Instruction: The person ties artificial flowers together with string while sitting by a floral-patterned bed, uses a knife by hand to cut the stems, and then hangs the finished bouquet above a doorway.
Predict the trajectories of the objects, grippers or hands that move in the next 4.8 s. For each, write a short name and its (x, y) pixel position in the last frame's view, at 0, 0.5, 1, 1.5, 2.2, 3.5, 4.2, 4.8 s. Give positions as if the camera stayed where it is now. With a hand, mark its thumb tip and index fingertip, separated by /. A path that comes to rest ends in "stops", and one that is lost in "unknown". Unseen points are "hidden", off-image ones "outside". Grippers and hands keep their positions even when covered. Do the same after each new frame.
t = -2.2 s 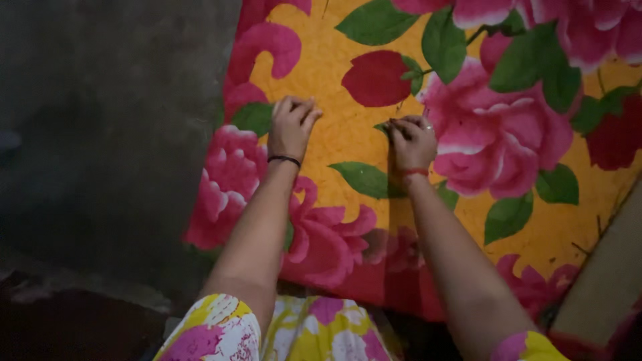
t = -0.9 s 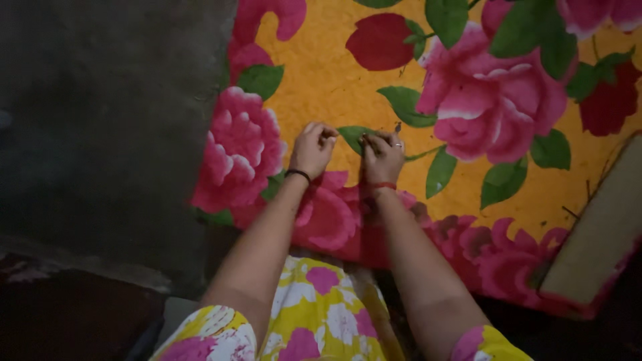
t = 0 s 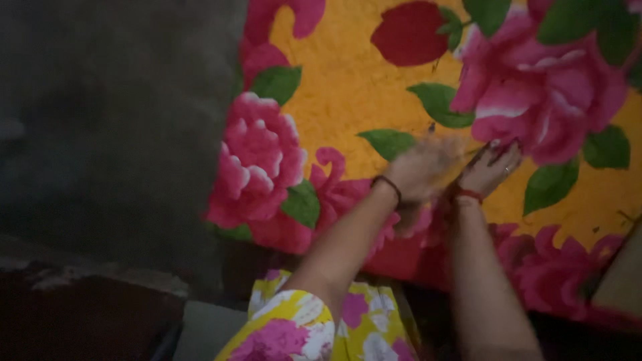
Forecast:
left hand: (438, 184)/(453, 148) (384, 108)/(375, 73) (304, 22)/outside (392, 129)/(403, 88) (139, 15)/outside outside outside outside
right hand: (466, 138)/(494, 128) (496, 148)/(505, 143) (473, 125)/(524, 109) (478, 128)/(517, 119) (221, 11)/outside outside outside outside

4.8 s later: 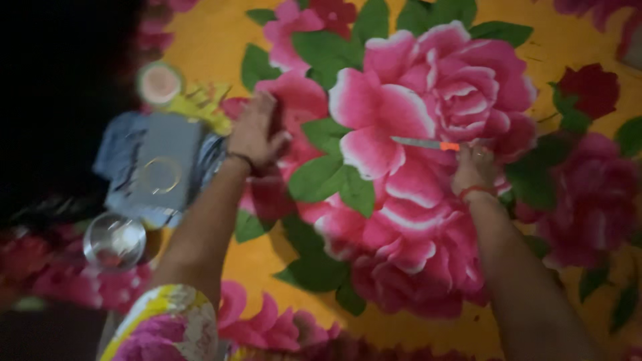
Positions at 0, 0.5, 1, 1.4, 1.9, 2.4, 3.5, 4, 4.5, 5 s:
knife with orange handle: (437, 144) (474, 151) (477, 141) (515, 279) outside outside (541, 276) outside outside (488, 326)
left hand: (288, 135)/(268, 97) (393, 197)/(414, 167) (404, 171)/(408, 153) (396, 198)/(396, 177) outside (354, 302)/(345, 272) (482, 196)/(475, 172) outside outside (438, 261)/(440, 253)
right hand: (455, 171)/(462, 141) (468, 168)/(477, 169) (477, 166)/(482, 163) (487, 296)/(483, 286) outside outside (488, 283)/(527, 290) outside outside (482, 349)/(476, 344)

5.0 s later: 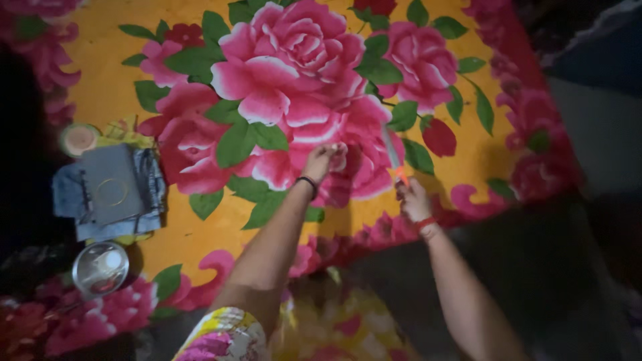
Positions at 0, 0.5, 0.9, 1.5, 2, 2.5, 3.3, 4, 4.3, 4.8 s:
knife with orange handle: (396, 165) (345, 103) (347, 95) (343, 113) (342, 113) (355, 141) (590, 233) outside outside outside
left hand: (337, 142)/(339, 140) (307, 106)/(273, 87) (305, 105)/(275, 88) (303, 105)/(276, 88) (304, 104)/(275, 87) (328, 154)/(328, 150) (530, 164)/(530, 170) outside outside outside
right hand: (401, 181)/(398, 183) (356, 116)/(356, 112) (356, 106)/(358, 103) (356, 121)/(356, 118) (357, 126)/(357, 116) (373, 160)/(362, 162) (591, 258)/(568, 247) outside outside outside

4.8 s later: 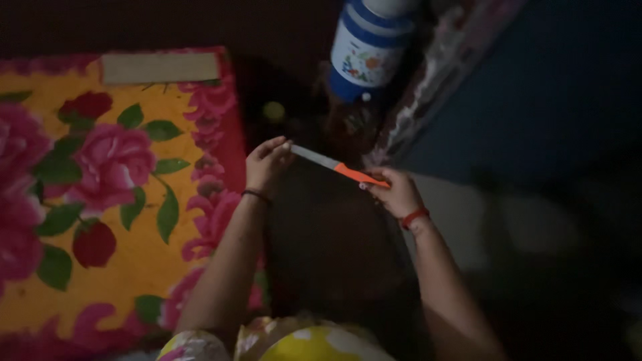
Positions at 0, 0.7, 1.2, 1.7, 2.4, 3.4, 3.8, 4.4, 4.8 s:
knife with orange handle: (338, 166) (265, 81) (205, 62) (182, 80) (178, 63) (178, 57) stops
left hand: (284, 145)/(282, 138) (215, 88)/(210, 86) (180, 64)/(181, 69) (168, 66)/(169, 72) (189, 79)/(158, 76) (81, 39)/(88, 27) (101, 76)/(92, 78) (152, 42)/(132, 50) (85, 49)/(68, 56)
right hand: (363, 182)/(365, 170) (302, 77)/(297, 78) (232, 61)/(229, 61) (207, 75)/(205, 73) (196, 62)/(187, 58) (132, 20)/(101, 11) (112, 48)/(96, 81) (101, 15)/(121, 29) outside/(52, 32)

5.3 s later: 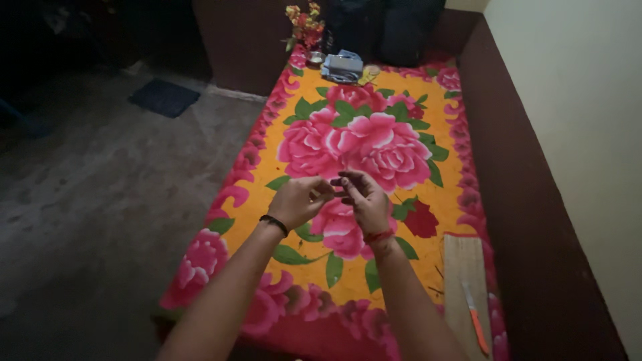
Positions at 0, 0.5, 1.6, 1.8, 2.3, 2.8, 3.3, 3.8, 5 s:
left hand: (330, 197)/(328, 189) (244, 198)/(249, 191) (169, 212)/(175, 209) (176, 208)/(182, 205) (183, 197)/(188, 194) (101, 192)/(112, 188) (17, 183)/(32, 180) (41, 146)/(55, 144) (250, 1)/(254, 3)
right hand: (346, 181)/(342, 172) (267, 194)/(267, 186) (196, 202)/(196, 199) (200, 198)/(200, 197) (209, 193)/(208, 190) (134, 190)/(142, 184) (67, 188)/(76, 182) (78, 143)/(86, 139) (264, 21)/(268, 23)

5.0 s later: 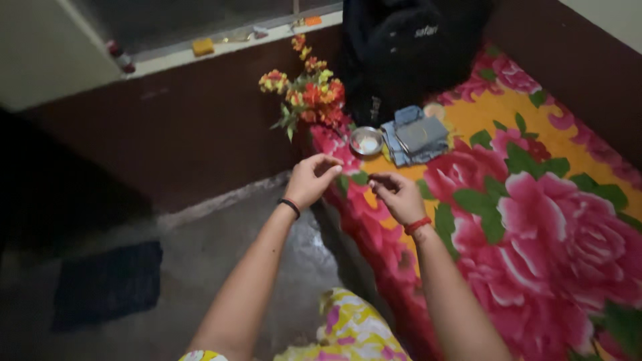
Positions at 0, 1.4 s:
bunch of red and yellow artificial flowers: (309, 93) (390, 48)
left hand: (340, 169)/(341, 165) (275, 70)/(277, 70)
right hand: (374, 184)/(372, 178) (354, 107)/(354, 102)

